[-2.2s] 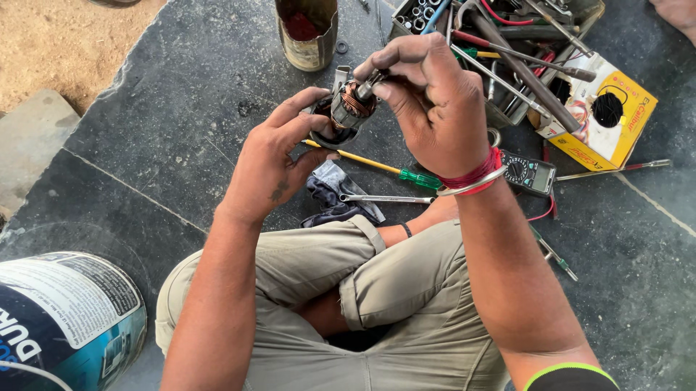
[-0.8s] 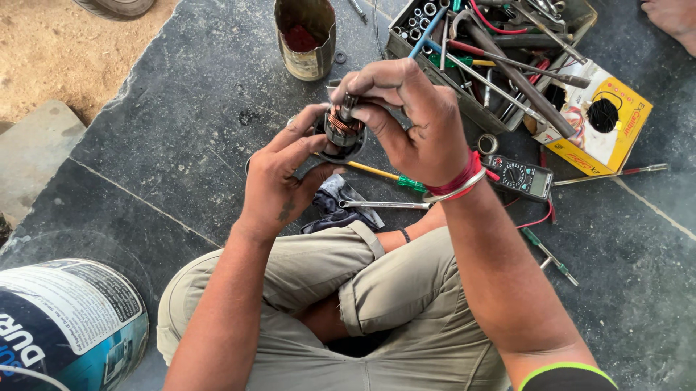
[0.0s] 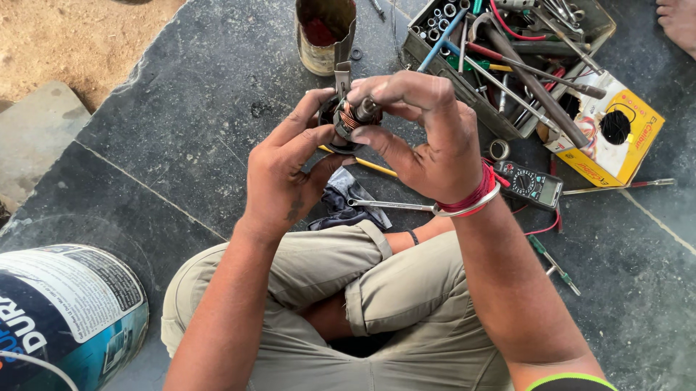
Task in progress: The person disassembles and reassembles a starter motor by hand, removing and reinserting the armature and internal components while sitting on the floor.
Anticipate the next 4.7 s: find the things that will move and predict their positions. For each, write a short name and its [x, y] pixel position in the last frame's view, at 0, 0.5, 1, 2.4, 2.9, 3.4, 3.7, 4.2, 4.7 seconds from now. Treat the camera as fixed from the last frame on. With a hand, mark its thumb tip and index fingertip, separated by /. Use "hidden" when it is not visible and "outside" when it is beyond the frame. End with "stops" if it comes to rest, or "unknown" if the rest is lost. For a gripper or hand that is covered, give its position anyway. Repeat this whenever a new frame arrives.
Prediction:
starter motor armature with metal end housing: [348, 119] [349, 116] [350, 109] [314, 150] [299, 141] [309, 132] [309, 132] [310, 126] [306, 125]
left hand: [349, 160]/[337, 128] [350, 159]/[340, 127] [348, 155]/[333, 129] [288, 124]/[311, 116] [259, 111]/[286, 96] [270, 103]/[294, 92] [273, 105]/[293, 102] [259, 94]/[296, 87] [249, 97]/[291, 84]
right hand: [358, 130]/[388, 88] [361, 128]/[396, 83] [374, 133]/[424, 26] [310, 138]/[318, 125] [382, 145]/[394, 130] [304, 154]/[327, 139] [307, 154]/[331, 143] [321, 132]/[341, 166] [331, 129]/[348, 133]

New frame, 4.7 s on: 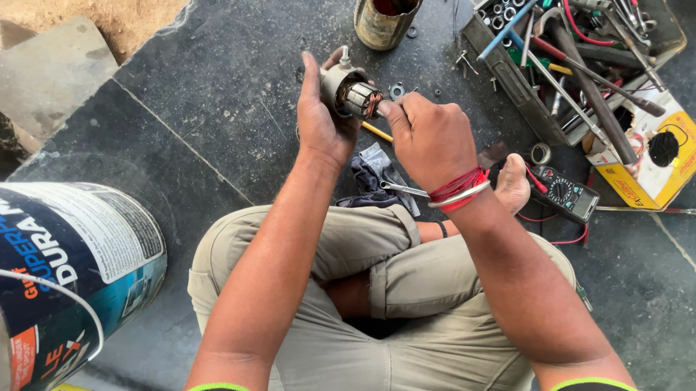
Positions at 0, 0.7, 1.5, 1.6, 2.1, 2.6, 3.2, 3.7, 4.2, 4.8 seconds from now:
starter motor armature with metal end housing: [353, 96] [360, 106] [350, 108] [352, 107] [375, 86] [320, 53] [350, 60] [363, 78] [363, 97] [361, 80]
left hand: [299, 56]/[342, 50] [314, 57]/[353, 64] [296, 55]/[348, 60] [301, 58]/[357, 61] [373, 71]/[390, 66] [281, 24]/[338, 38] [298, 46]/[392, 60] [328, 66]/[370, 64] [323, 79]/[393, 86] [334, 59]/[356, 59]
right hand: [381, 104]/[397, 111] [353, 130]/[387, 100] [383, 138]/[369, 97] [385, 137]/[357, 103] [392, 95]/[406, 88] [412, 114]/[418, 108] [398, 137]/[403, 130] [398, 116]/[413, 114] [415, 47]/[380, 63] [378, 128]/[395, 35]

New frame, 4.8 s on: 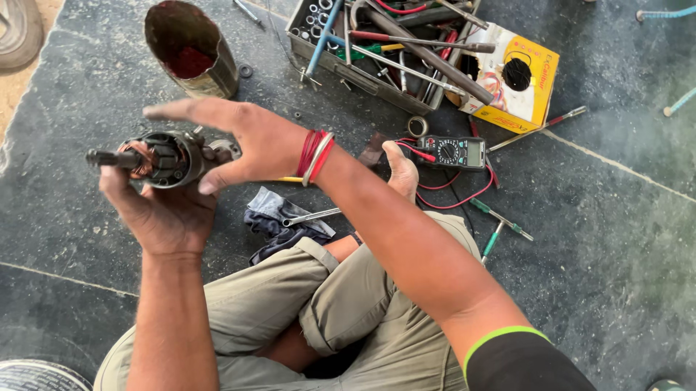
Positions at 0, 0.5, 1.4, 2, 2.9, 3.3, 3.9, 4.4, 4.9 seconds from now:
starter motor armature with metal end housing: [163, 160] [171, 156] [130, 169] [169, 172] [182, 186] [185, 185] [185, 182] [189, 174] [181, 168]
long thin steel bolt: [258, 133] [258, 133] [258, 133] [242, 139] [187, 159] [156, 186] [151, 184] [154, 184] [151, 170]
left hand: [107, 163]/[151, 141] [124, 157]/[178, 135] [35, 188]/[131, 152] [74, 169]/[152, 160] [138, 172]/[187, 179] [142, 169]/[185, 179] [138, 164]/[193, 175] [126, 152]/[198, 159] [115, 155]/[195, 148]
right hand: [202, 197]/[154, 111] [182, 175]/[171, 135] [311, 89]/[301, 88] [275, 145]/[268, 136] [216, 128]/[223, 112] [191, 160]/[186, 146] [183, 165]/[174, 155] [189, 164]/[180, 156] [181, 154]/[172, 146]

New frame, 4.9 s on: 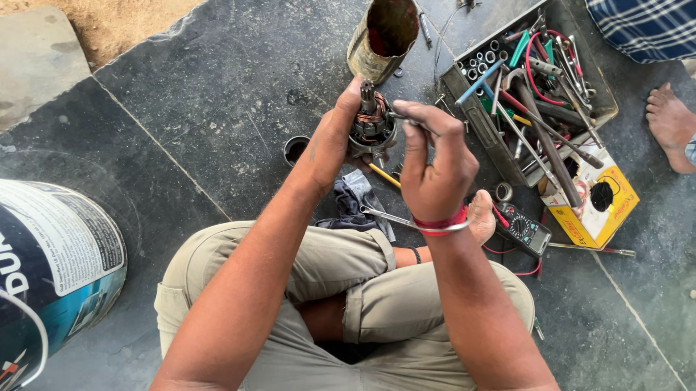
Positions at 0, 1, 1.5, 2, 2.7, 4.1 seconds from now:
starter motor armature with metal end housing: [371, 125] [362, 109] [363, 110] [356, 106] [347, 100] [379, 90]
long thin steel bolt: [406, 118] [394, 125] [391, 122] [379, 120] hidden hidden
left hand: [349, 83]/[384, 116] [359, 88]/[360, 97] [367, 92]/[358, 99] [343, 78]/[360, 102] [335, 72]/[361, 93] [353, 68]/[398, 89]
right hand: [411, 119]/[416, 110] [408, 123]/[416, 114] [402, 120]/[412, 114] [394, 122]/[402, 115] [417, 133]/[421, 124] [322, 155]/[325, 150]

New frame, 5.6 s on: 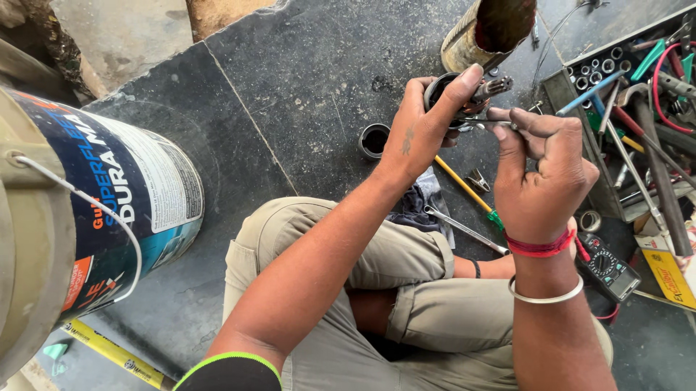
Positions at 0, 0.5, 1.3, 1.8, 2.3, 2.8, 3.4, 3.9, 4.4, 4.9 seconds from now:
starter motor armature with metal end housing: [462, 100] [464, 104] [457, 103] [457, 104] [460, 104] [446, 101] [454, 100] [462, 118] [463, 118] [454, 118]
long thin steel bolt: [486, 122] [484, 121] [486, 118] [484, 119] [489, 121] [547, 120] [467, 184] [431, 212] stops
left hand: [473, 71]/[449, 88] [475, 77]/[446, 91] [465, 81]/[443, 93] [465, 82]/[443, 93] [466, 80]/[445, 95] [453, 82]/[440, 79] [450, 81]/[453, 72] [477, 108]/[454, 95] [475, 111]/[447, 94] [442, 92]/[441, 87]
right hand: [503, 117]/[519, 122] [496, 123]/[512, 126] [501, 117]/[515, 119] [492, 120]/[508, 116] [491, 118]/[505, 117] [560, 116]/[575, 107] [418, 206]/[421, 188] [512, 124]/[522, 116] [511, 119]/[525, 112] [504, 118]/[506, 149]

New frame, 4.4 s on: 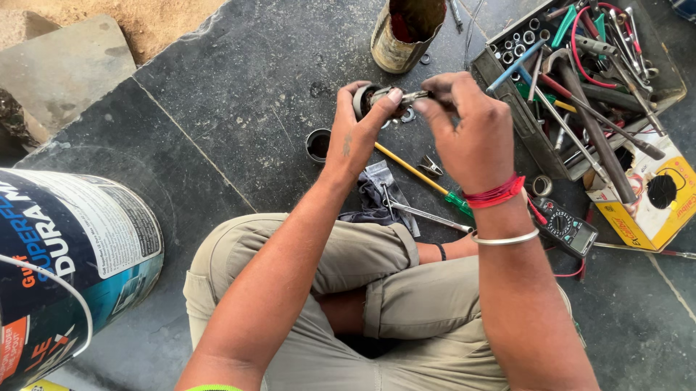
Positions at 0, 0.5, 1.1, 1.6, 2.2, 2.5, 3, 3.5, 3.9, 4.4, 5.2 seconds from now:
starter motor armature with metal end housing: [383, 104] [377, 105] [385, 110] [352, 96] [354, 90] [352, 88] [352, 81] [355, 86] [381, 90] [393, 105] [399, 106]
left hand: [392, 95]/[369, 83] [357, 82]/[361, 77] [357, 75]/[383, 85] [315, 69]/[345, 74] [318, 65]/[348, 77] [316, 65]/[347, 72] [319, 63]/[345, 67] [320, 55]/[346, 58] [379, 77]/[379, 69] [382, 77]/[405, 92] [386, 78]/[411, 102]
right hand: [421, 96]/[432, 86] [421, 96]/[432, 125] [445, 85]/[427, 121] [406, 78]/[413, 55] [401, 66]/[399, 45] [405, 56]/[398, 44] [421, 58]/[414, 31] [410, 85]/[402, 55] [430, 109]/[430, 66] [424, 116]/[422, 75] [440, 106]/[429, 66]

